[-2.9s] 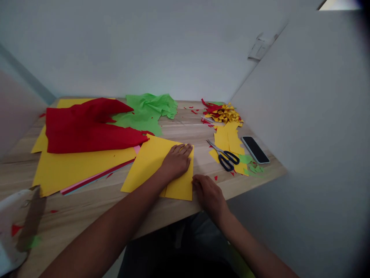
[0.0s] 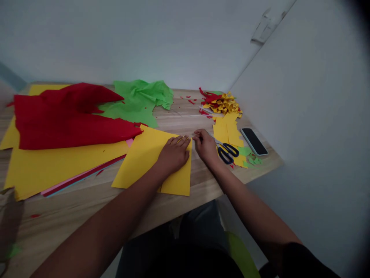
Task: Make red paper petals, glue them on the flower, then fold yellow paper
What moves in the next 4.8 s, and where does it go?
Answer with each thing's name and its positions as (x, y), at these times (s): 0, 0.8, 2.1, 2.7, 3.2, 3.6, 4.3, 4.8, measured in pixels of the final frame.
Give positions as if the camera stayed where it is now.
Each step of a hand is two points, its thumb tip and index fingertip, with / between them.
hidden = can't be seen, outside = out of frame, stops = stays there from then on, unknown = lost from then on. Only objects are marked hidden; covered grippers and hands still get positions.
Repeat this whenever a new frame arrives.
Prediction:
large yellow paper sheet: (154, 159) (153, 159) (154, 159) (154, 159) (159, 164) (160, 165) (208, 222) (192, 197)
left hand: (188, 151)/(190, 140) (188, 151)/(190, 139) (188, 151)/(191, 139) (188, 151)/(190, 140) (183, 149)/(187, 143) (167, 197)/(156, 184) (167, 208)/(162, 174) (170, 153)/(168, 144)
right hand: (197, 138)/(194, 134) (195, 159)/(190, 155) (196, 141)/(192, 136) (192, 193)/(185, 183) (234, 229)/(220, 192) (220, 223)/(217, 199) unknown

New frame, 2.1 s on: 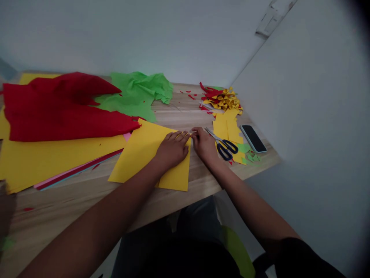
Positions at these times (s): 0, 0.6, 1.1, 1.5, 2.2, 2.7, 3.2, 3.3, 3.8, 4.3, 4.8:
large yellow paper sheet: (152, 154) (153, 154) (158, 158) (158, 160) (208, 217) (190, 193) (169, 170) (167, 170) (167, 171) stops
left hand: (187, 146)/(190, 135) (187, 146)/(190, 136) (183, 144)/(186, 138) (165, 192)/(155, 179) (165, 202)/(161, 167) (169, 147)/(167, 139) (175, 152)/(174, 140) (173, 149)/(173, 137) (174, 143)/(173, 133) stops
right hand: (195, 136)/(192, 131) (191, 188)/(184, 178) (233, 224)/(220, 188) (219, 218)/(216, 194) unknown

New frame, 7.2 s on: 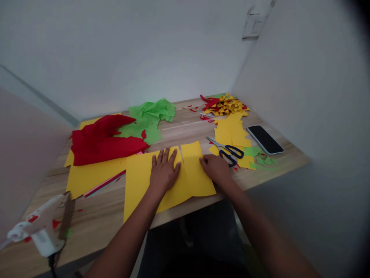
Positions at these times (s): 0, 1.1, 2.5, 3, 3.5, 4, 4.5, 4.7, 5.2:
large yellow paper sheet: (168, 193) hidden (151, 183) (153, 184) (161, 196) (164, 194) (187, 190) (165, 184) (174, 165)
yellow paper strip: (197, 170) (197, 170) (213, 141) (230, 133) stops
right hand: (201, 158)/(203, 164) (205, 172)/(208, 179) (223, 153)/(221, 156) (238, 140)/(240, 133) (190, 229)/(171, 219) (206, 186)/(204, 180) (207, 170)/(207, 167) (190, 196)/(180, 193) (209, 165)/(207, 159)

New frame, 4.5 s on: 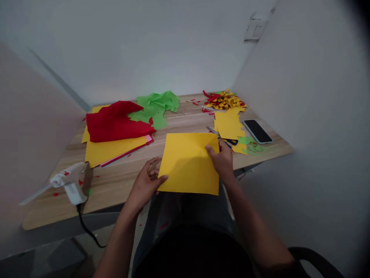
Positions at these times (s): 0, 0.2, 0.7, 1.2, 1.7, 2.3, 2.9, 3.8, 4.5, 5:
large yellow paper sheet: (190, 162) (172, 156) (181, 138) (182, 169) (175, 154) (177, 157) (177, 153) (176, 156) (179, 153) (180, 154)
left hand: (169, 173)/(160, 158) (163, 161)/(155, 155) (156, 149)/(148, 146) (175, 183)/(179, 168) (164, 160)/(161, 149) (181, 155)/(181, 146) (180, 154)/(181, 143) (182, 157)/(181, 143) (188, 157)/(184, 143) (191, 160)/(184, 142)
right hand: (207, 148)/(207, 146) (192, 164)/(185, 161) (209, 138)/(208, 135) (195, 189)/(185, 185) (186, 147)/(189, 150) (186, 146)/(187, 148) (186, 143)/(187, 147) (190, 145)/(193, 150) (202, 151)/(204, 155) (210, 154)/(214, 155)

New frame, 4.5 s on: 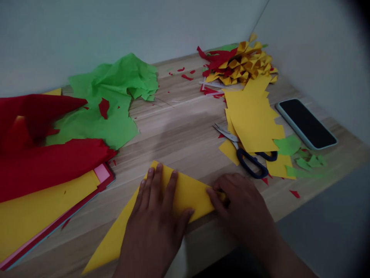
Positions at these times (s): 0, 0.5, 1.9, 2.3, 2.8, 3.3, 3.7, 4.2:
large yellow paper sheet: (168, 205) (169, 207) (171, 201) (164, 203) (164, 208) outside hidden hidden
left hand: (186, 205)/(174, 175) (193, 210)/(175, 173) (183, 203)/(174, 174) (200, 267)/(188, 227) outside/(74, 275) outside unknown
right hand: (212, 188)/(216, 198) (228, 193)/(234, 191) (195, 257)/(190, 220) (198, 252)/(190, 219) (194, 254)/(190, 220) outside unknown

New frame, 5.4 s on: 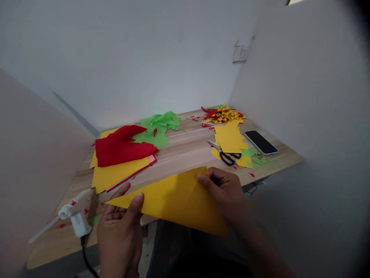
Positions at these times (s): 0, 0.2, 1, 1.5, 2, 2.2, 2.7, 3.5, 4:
large yellow paper sheet: (180, 199) (186, 200) (189, 184) (190, 182) (191, 183) (190, 183) (190, 187) (189, 184) (186, 171)
left hand: (142, 191)/(128, 183) (146, 189)/(132, 179) (167, 182)/(151, 173) (188, 208)/(188, 186) (171, 183)/(163, 168) (166, 177)/(159, 164) (178, 197)/(175, 178) (185, 219)/(191, 195) (208, 201)/(211, 185)
right hand: (199, 176)/(206, 188) (202, 175)/(210, 188) (197, 165)/(204, 174) (196, 166)/(198, 170) (196, 167)/(198, 170) (196, 167)/(198, 170) (195, 168)/(198, 172) (195, 168)/(198, 171) (189, 156)/(191, 157)

